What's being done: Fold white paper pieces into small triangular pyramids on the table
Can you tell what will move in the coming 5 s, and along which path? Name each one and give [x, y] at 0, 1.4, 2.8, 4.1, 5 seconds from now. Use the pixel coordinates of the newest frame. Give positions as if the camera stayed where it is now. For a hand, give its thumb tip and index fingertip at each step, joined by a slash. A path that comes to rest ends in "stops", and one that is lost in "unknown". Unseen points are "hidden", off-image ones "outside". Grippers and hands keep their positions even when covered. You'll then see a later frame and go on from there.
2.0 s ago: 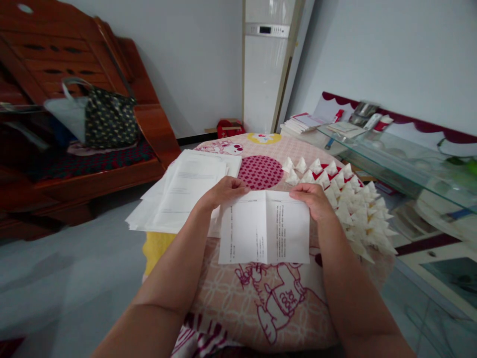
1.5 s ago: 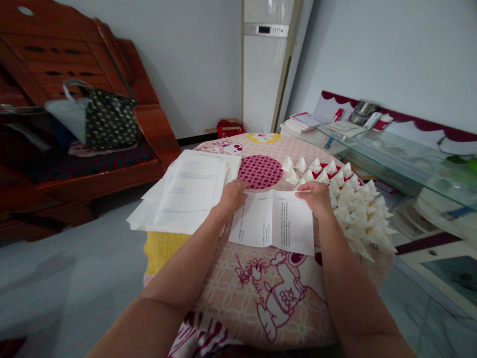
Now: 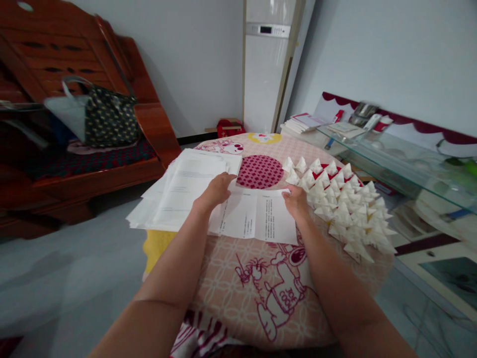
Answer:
left hand: [225, 191]/[237, 179] [255, 209]/[256, 194] stops
right hand: [284, 194]/[280, 195] [288, 191]/[287, 195] [291, 197]/[290, 204] [292, 205]/[293, 212] [291, 220]/[289, 220]

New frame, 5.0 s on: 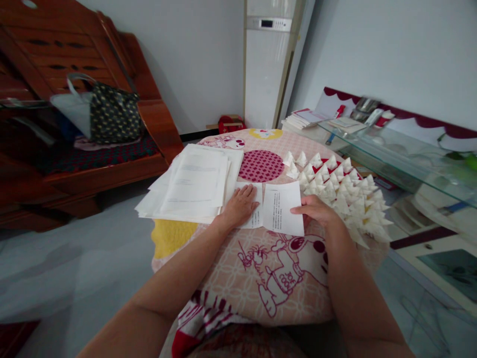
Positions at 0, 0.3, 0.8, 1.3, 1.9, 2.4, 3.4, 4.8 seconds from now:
white printed paper piece: [282, 208] [284, 205] [283, 207] [286, 205] [286, 201] [287, 194] [285, 193] [271, 194]
white printed paper piece: [253, 207] [253, 207] [253, 206] [253, 206] [251, 205] [247, 200] [246, 182] [241, 179]
left hand: [256, 202]/[257, 190] [256, 202]/[256, 190] [256, 202]/[256, 189] [256, 202]/[255, 190] [260, 207]/[260, 191] [241, 231]/[259, 208] [241, 196]/[252, 177] [262, 205]/[269, 201]
right hand: [291, 212]/[289, 212] [294, 214]/[290, 210] [293, 219]/[287, 209] [298, 221]/[289, 209] [299, 213]/[292, 205] [299, 206]/[294, 197] [296, 204]/[292, 197] [294, 214]/[285, 201]

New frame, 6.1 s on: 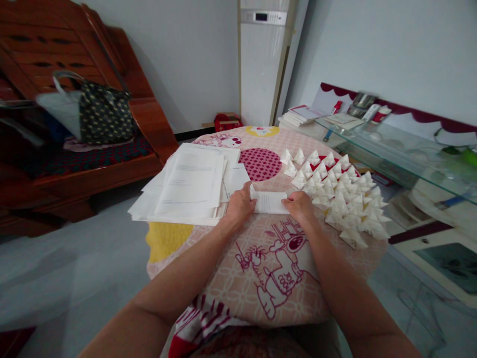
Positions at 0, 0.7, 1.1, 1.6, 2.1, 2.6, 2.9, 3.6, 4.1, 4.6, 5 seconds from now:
left hand: [252, 200]/[250, 183] [251, 200]/[248, 183] [251, 199]/[248, 183] [252, 200]/[252, 187] [262, 205]/[271, 205] [265, 212]/[275, 207] [265, 212]/[274, 209] [264, 211]/[273, 203] [265, 211]/[273, 203] [256, 212]/[270, 204] [246, 209]/[267, 205]
right hand: [284, 201]/[286, 204] [283, 199]/[287, 205] [284, 199]/[287, 205] [283, 199]/[287, 204] [283, 198]/[287, 205] [280, 194]/[279, 196] [275, 199]/[270, 201] [279, 214]/[277, 215] [278, 207]/[278, 208] [275, 212]/[273, 212] [274, 212]/[273, 212]

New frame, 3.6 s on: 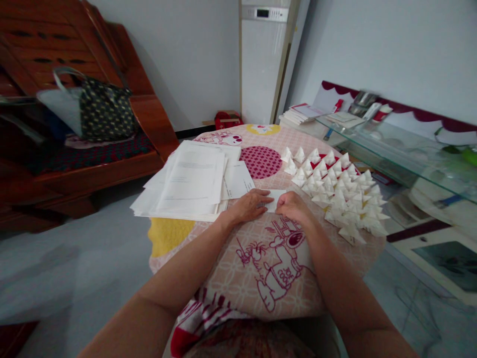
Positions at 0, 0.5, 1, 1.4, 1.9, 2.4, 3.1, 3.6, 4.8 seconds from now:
white printed paper piece: [274, 200] [273, 201] [271, 199] [269, 200] [269, 196] [270, 189] [273, 203] stops
left hand: [264, 208]/[273, 201] [265, 208]/[273, 201] [256, 209]/[271, 201] [246, 207]/[267, 202] [248, 195]/[261, 189] [259, 197]/[263, 181] [263, 214]/[266, 215] [262, 204]/[264, 196] [261, 199]/[261, 192]
right hand: [279, 212]/[277, 212] [278, 204]/[278, 205] [275, 209]/[273, 210] [274, 209]/[273, 210] [265, 208]/[263, 210] [290, 193]/[283, 192] [285, 218]/[286, 219] [283, 207]/[288, 214] [284, 204]/[286, 213]

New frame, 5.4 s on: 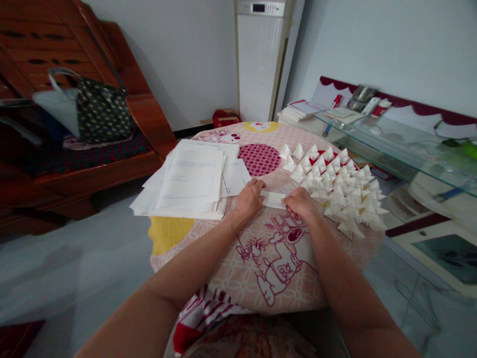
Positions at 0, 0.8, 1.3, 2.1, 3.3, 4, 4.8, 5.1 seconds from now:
white printed paper piece: [274, 200] [276, 199] [278, 202] [277, 201] [280, 204] [276, 209] [271, 209] [272, 208]
left hand: [260, 197]/[266, 190] [268, 206]/[280, 203] [268, 206]/[278, 202] [257, 207]/[276, 202] [266, 201]/[271, 207] [257, 211]/[270, 213] [257, 217]/[268, 220] [262, 217]/[266, 218]
right hand: [283, 201]/[286, 209] [276, 209]/[279, 210] unknown

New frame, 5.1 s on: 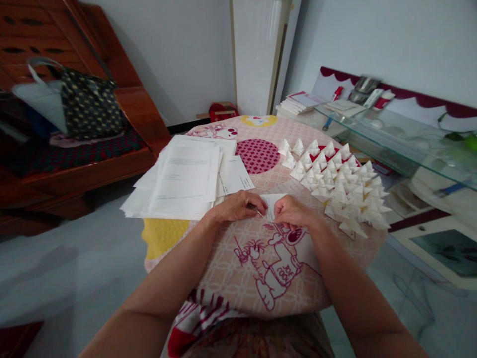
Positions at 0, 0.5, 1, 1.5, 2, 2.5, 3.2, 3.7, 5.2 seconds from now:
left hand: [261, 216]/[265, 218] [264, 209]/[265, 211] [264, 203]/[264, 206] [263, 203]/[264, 205] [263, 203]/[263, 205] [263, 203]/[262, 205] [264, 203]/[263, 204] [262, 203]/[264, 202] [260, 205]/[268, 208]
right hand: [278, 223]/[278, 223] [277, 224]/[280, 224] [277, 224]/[281, 224] [276, 224]/[280, 225] [277, 223]/[280, 224] [276, 224]/[279, 225] [277, 221]/[280, 221] [271, 209]/[271, 210] [273, 214]/[268, 219]

